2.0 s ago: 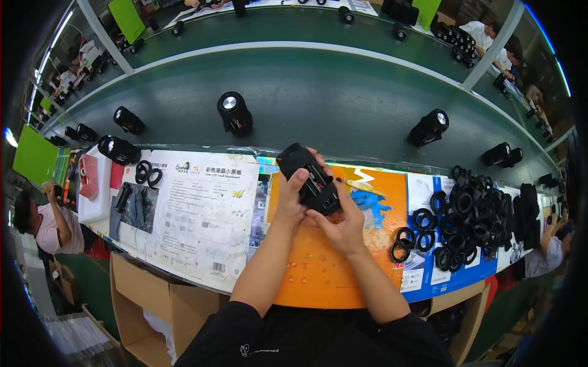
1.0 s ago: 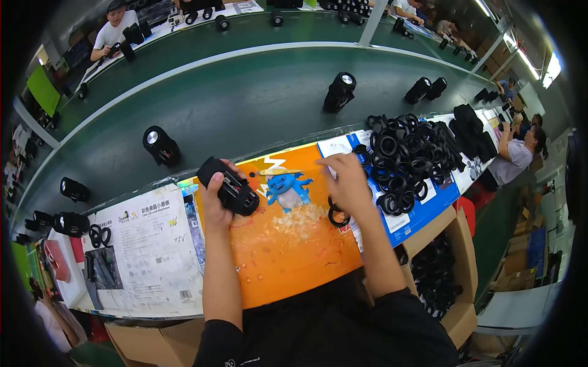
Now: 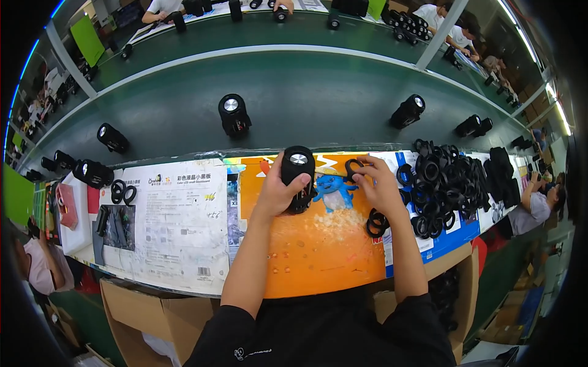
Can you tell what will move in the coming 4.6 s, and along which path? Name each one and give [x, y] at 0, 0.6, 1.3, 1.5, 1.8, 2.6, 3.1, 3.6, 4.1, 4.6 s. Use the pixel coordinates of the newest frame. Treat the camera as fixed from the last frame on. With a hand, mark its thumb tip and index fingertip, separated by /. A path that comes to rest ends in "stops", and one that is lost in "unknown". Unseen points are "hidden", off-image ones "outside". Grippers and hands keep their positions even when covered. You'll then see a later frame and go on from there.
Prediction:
black cylindrical speaker: [298, 179] [304, 183] [302, 183] [297, 178] [284, 172] [301, 170] [286, 174] [283, 178] [286, 178] [296, 181]
black plastic ring: [355, 169] [309, 162] [307, 161] [279, 148] [150, 236] [150, 236] hidden hidden hidden hidden
black plastic ring: [379, 219] [379, 219] [379, 219] [379, 219] [379, 219] [379, 219] [379, 219] [371, 217] [368, 172] [351, 168]
left hand: [310, 175]/[302, 156] [322, 187]/[310, 156] [315, 182]/[309, 154] [310, 165]/[301, 148] [278, 145]/[292, 152] [299, 146]/[296, 144] [285, 149]/[288, 148] [274, 160]/[280, 152] [285, 161]/[286, 150] [306, 176]/[301, 157]
right hand: [357, 177]/[356, 170] [322, 168]/[319, 162] [322, 172]/[302, 152] [297, 160]/[284, 128] [156, 200]/[147, 189] [163, 278]/[146, 272] [398, 235]/[397, 228] [376, 217]/[384, 212] [367, 168]/[375, 167] [355, 177]/[353, 170]

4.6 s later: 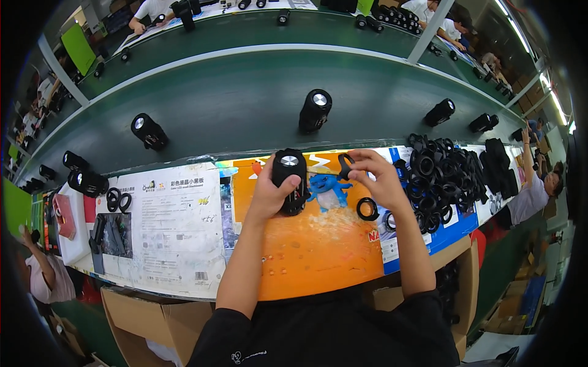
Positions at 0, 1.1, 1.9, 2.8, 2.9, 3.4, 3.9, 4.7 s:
black cylindrical speaker: [289, 182] [269, 187] [293, 192] [427, 192] [431, 189] [431, 97] [419, 96] [419, 96]
black cylindrical speaker: [315, 111] [315, 111] [315, 111] [315, 111] [315, 111] [315, 111] [315, 111] [276, 166]
black plastic ring: [345, 166] [276, 167] hidden [446, 168] [450, 166] [441, 90] [429, 88] [429, 88]
thin yellow stick tool: [320, 170] hidden hidden [314, 172] [314, 176] [136, 208] [138, 203] [139, 209]
left hand: [299, 177]/[294, 158] [307, 184]/[298, 152] [301, 183]/[297, 161] [305, 181]/[300, 168] [301, 184]/[296, 176] [132, 224]/[129, 220] [154, 204]/[153, 197] [260, 161]/[283, 150]
right hand: [350, 175]/[348, 168] [318, 176]/[287, 169] [279, 127]/[267, 144] [383, 192]/[367, 197] [387, 191]/[371, 198] [411, 86]/[422, 83] [375, 94]/[380, 82] [283, 193]/[294, 167]

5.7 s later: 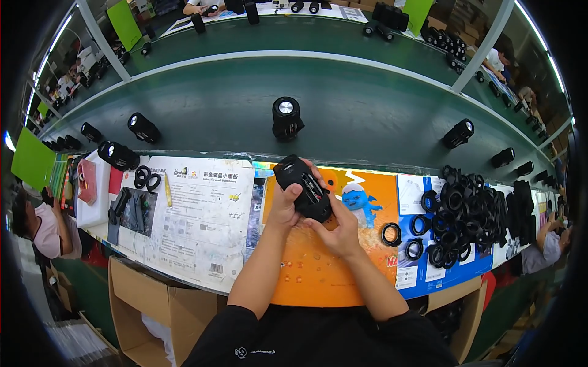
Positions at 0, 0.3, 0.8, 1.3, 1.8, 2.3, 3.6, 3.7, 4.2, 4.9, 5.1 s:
black cylindrical speaker: [303, 188] [301, 189] [307, 190] [320, 196] [316, 200] [326, 208] [324, 217] [327, 218] [324, 229] [429, 197] [450, 160]
black cylindrical speaker: [287, 118] [287, 118] [287, 118] [287, 118] [287, 118] [287, 118] [287, 118] [287, 118] [287, 118] [287, 118] [404, 128]
black plastic ring: [390, 234] [390, 234] [390, 234] [392, 234] [363, 217] [349, 179] [331, 200] [331, 207] [396, 211] [450, 212] [469, 164]
left hand: [298, 186]/[307, 164] [299, 188]/[307, 164] [299, 184]/[303, 163] [315, 187]/[321, 168] [314, 185]/[326, 167] [337, 203]/[339, 180] [343, 213]/[345, 176] [344, 213]/[343, 184] [348, 215]/[347, 186] [378, 145]/[363, 116] [384, 134]/[372, 108]
right hand: [305, 223]/[325, 190] [305, 222]/[322, 190] [304, 222]/[320, 189] [395, 230]/[405, 229] [354, 227]/[364, 216] [358, 182]/[356, 179] [347, 203]/[327, 195] [321, 174]/[320, 171] [309, 172]/[307, 184] [424, 199]/[426, 189] [425, 155]/[446, 142]

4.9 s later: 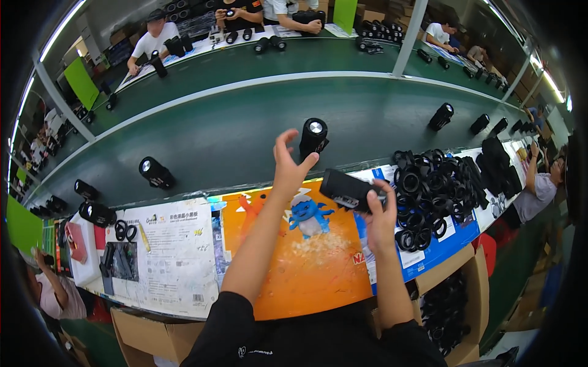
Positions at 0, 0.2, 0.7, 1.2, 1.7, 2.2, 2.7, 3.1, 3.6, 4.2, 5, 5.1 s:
black cylindrical speaker: [352, 191] [363, 149] [308, 136] [343, 139] stops
black cylindrical speaker: [313, 139] [310, 136] [270, 196] [270, 195] [262, 203] [260, 206] [265, 209] [270, 208] [262, 207] [276, 207] [287, 210] [288, 211]
black plastic ring: [378, 199] [383, 146] [311, 122] [348, 128] stops
black plastic ring: [376, 216] [376, 216] [376, 216] [376, 216] [376, 216] [376, 216] [376, 216] [376, 216] [365, 207] [352, 196] [268, 189] [268, 194]
left hand: [315, 153]/[294, 130] [322, 140]/[306, 119] [247, 180]/[259, 176] [249, 184]/[258, 178] [237, 189]/[249, 178] [222, 200]/[251, 181] [242, 204]/[258, 185] [254, 202]/[264, 186] [255, 199]/[260, 186] [269, 202]/[273, 181] [286, 211]/[284, 185] [287, 211]/[285, 185]
right hand: [372, 191]/[375, 180] [361, 149]/[382, 129] [312, 134]/[315, 111] [266, 222]/[279, 187] [262, 228]/[276, 192] [260, 234]/[273, 200] [264, 235]/[278, 206] [267, 233]/[279, 207] [372, 202]/[376, 196] [356, 199]/[361, 192] [280, 187]/[283, 185] [280, 194]/[282, 190]

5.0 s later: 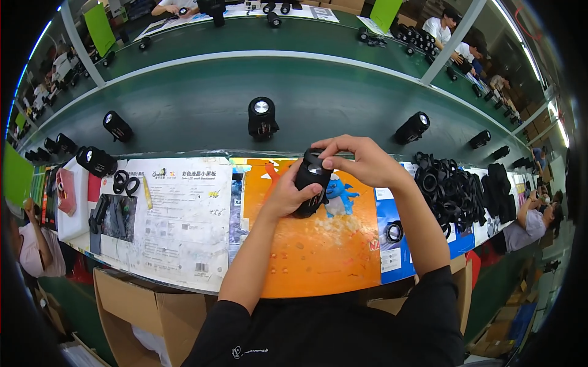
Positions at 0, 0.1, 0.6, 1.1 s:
right hand: [326, 159]/[325, 158] [324, 166]/[324, 163] [329, 179]/[307, 165] [333, 182]/[305, 170]

